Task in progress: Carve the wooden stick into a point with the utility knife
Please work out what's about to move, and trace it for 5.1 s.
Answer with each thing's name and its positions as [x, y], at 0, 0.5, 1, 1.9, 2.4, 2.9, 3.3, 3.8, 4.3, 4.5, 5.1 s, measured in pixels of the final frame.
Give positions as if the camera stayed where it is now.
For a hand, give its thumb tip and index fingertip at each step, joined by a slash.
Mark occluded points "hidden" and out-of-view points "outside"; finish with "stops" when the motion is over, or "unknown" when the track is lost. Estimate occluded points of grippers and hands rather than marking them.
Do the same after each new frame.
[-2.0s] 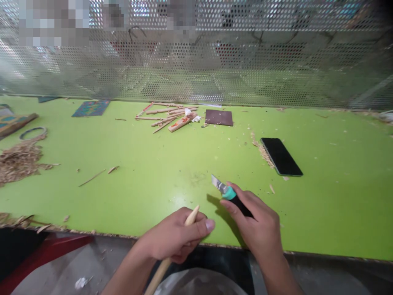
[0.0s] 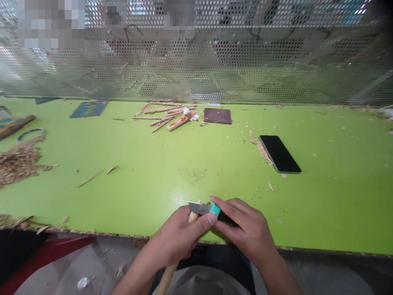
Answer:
pointed wooden stick: [174, 261] [173, 259] [174, 258] [175, 260] [178, 260] [176, 261] [177, 261] [175, 259] [179, 259] [177, 257] [182, 256]
green and black utility knife: [217, 212] [226, 201] [224, 204] [217, 215] [224, 203] [216, 214] [216, 212] [226, 200] [223, 200] [224, 200] [221, 208]
left hand: [219, 215]/[202, 229] [216, 215]/[199, 227] [218, 224]/[201, 228] [220, 223]/[198, 222] [218, 212]/[202, 225] [220, 224]/[200, 226] [217, 216]/[202, 228] [211, 207]/[199, 223] [198, 206]/[197, 222] [195, 202]/[195, 222] [198, 211]/[197, 218]
right hand: [213, 218]/[208, 200] [219, 204]/[218, 189] [218, 207]/[217, 193] [210, 221]/[207, 204] [216, 210]/[215, 192] [210, 221]/[206, 204] [211, 218]/[207, 201] [219, 202]/[218, 190] [216, 204]/[216, 191] [217, 204]/[217, 191] [214, 213]/[212, 196]

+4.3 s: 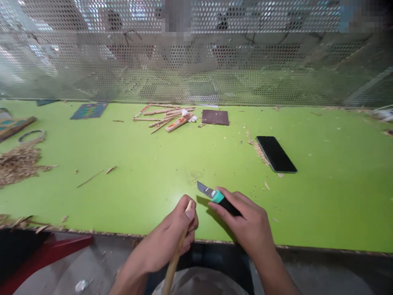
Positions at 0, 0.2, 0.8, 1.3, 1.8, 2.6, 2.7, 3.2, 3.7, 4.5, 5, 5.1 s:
green and black utility knife: [220, 199] [221, 199] [218, 207] [210, 218] [212, 212] [211, 219] [210, 219] [223, 200] [221, 200] [215, 206] [210, 216] [211, 215]
left hand: [195, 205]/[194, 221] [192, 201]/[192, 221] [195, 210]/[195, 217] [208, 222]/[194, 224] [199, 216]/[196, 216] [204, 224]/[195, 217] [206, 225]/[194, 217] [205, 212]/[199, 217] [207, 214]/[203, 222] [194, 209]/[197, 213] [205, 216]/[194, 222] [203, 212]/[193, 224]
right hand: [213, 203]/[213, 190] [214, 203]/[214, 191] [210, 212]/[209, 196] [203, 226]/[201, 207] [205, 219]/[204, 201] [204, 225]/[201, 208] [204, 225]/[201, 209] [215, 204]/[214, 191] [214, 204]/[213, 192] [209, 214]/[208, 196] [205, 223]/[201, 204] [205, 223]/[202, 202]

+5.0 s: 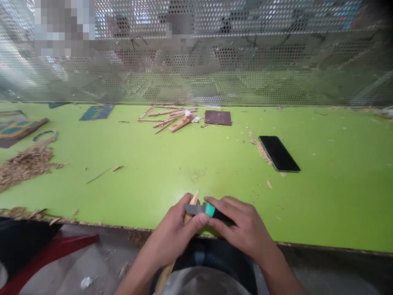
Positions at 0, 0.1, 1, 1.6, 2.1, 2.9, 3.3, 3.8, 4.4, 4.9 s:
green and black utility knife: [213, 211] [214, 211] [219, 200] [213, 207] [224, 195] [216, 205] [214, 209] [214, 210] [214, 208] [227, 192]
left hand: [208, 211]/[197, 218] [206, 208]/[196, 219] [208, 206]/[198, 214] [210, 208]/[198, 224] [201, 203]/[198, 216] [208, 207]/[197, 219] [210, 216]/[198, 217] [210, 213]/[198, 221] [206, 206]/[199, 216] [205, 204]/[195, 219]
right hand: [207, 218]/[204, 201] [208, 217]/[205, 199] [212, 206]/[212, 190] [207, 213]/[205, 195] [216, 200]/[217, 186] [210, 209]/[210, 192] [208, 214]/[206, 198] [210, 212]/[208, 196] [207, 213]/[206, 198] [218, 195]/[220, 184]

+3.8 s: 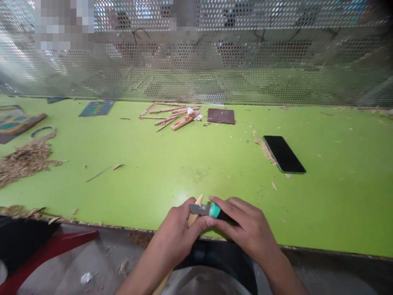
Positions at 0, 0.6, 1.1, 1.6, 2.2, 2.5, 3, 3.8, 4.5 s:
pointed wooden stick: [176, 254] [179, 252] [180, 253] [177, 254] [200, 216] [204, 202] [208, 192] [207, 194] [193, 195]
green and black utility knife: [217, 212] [217, 210] [230, 193] [227, 196] [246, 158] [230, 147] [233, 149] [233, 163] [227, 165]
left hand: [213, 215]/[200, 223] [209, 208]/[201, 217] [208, 206]/[198, 221] [210, 209]/[204, 212] [223, 182]/[214, 183] [224, 172]/[219, 170] [217, 176]/[221, 175] [218, 178]/[219, 179] [215, 167]/[208, 185]
right hand: [213, 214]/[211, 197] [210, 215]/[208, 199] [222, 196]/[223, 185] [219, 199]/[220, 190] [231, 162]/[229, 160] [221, 149]/[223, 156] [228, 147]/[230, 163] [225, 169]/[232, 176] [221, 169]/[227, 174]

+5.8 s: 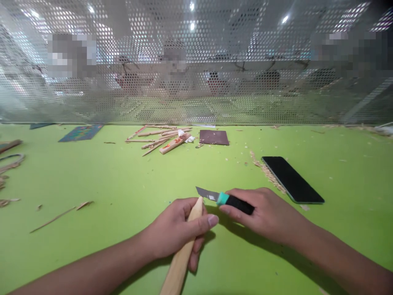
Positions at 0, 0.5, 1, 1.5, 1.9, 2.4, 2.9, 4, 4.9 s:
green and black utility knife: [227, 200] [225, 208] [227, 198] [227, 204] [225, 212] [228, 198] [224, 215] [226, 195] [225, 201]
left hand: [221, 217]/[210, 226] [220, 211]/[208, 232] [218, 210]/[206, 231] [222, 219]/[210, 224] [216, 211]/[203, 241] [211, 204]/[203, 230] [222, 221]/[203, 237] [216, 211]/[201, 238] [222, 219]/[206, 233]
right hand: [219, 208]/[231, 214] [218, 214]/[228, 218] [219, 205]/[225, 207] [219, 214]/[233, 219] [217, 223]/[228, 224] [220, 206]/[223, 206] [216, 225]/[226, 225] [217, 205]/[224, 211] [217, 210]/[230, 217]

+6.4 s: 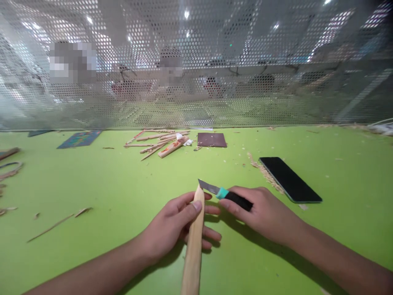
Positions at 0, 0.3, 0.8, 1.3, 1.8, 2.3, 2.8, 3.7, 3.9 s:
pointed wooden stick: [194, 244] [187, 245] [179, 250] stops
green and black utility knife: [226, 194] [226, 195] [221, 214] [220, 214] [225, 195] [222, 216] stops
left hand: [202, 201]/[211, 198] [200, 198]/[208, 200] [216, 213]/[206, 220] [217, 214]/[200, 229] [210, 204]/[203, 226] [219, 220]/[213, 229] [217, 218]/[208, 229] [215, 217]/[210, 234] [216, 219]/[211, 235]
right hand: [217, 200]/[227, 210] [217, 202]/[226, 210] [213, 225]/[225, 227] [212, 222]/[221, 222] [216, 204]/[220, 204] [215, 224]/[232, 232] [215, 225]/[221, 219] [218, 224]/[227, 229] [217, 222]/[228, 229]

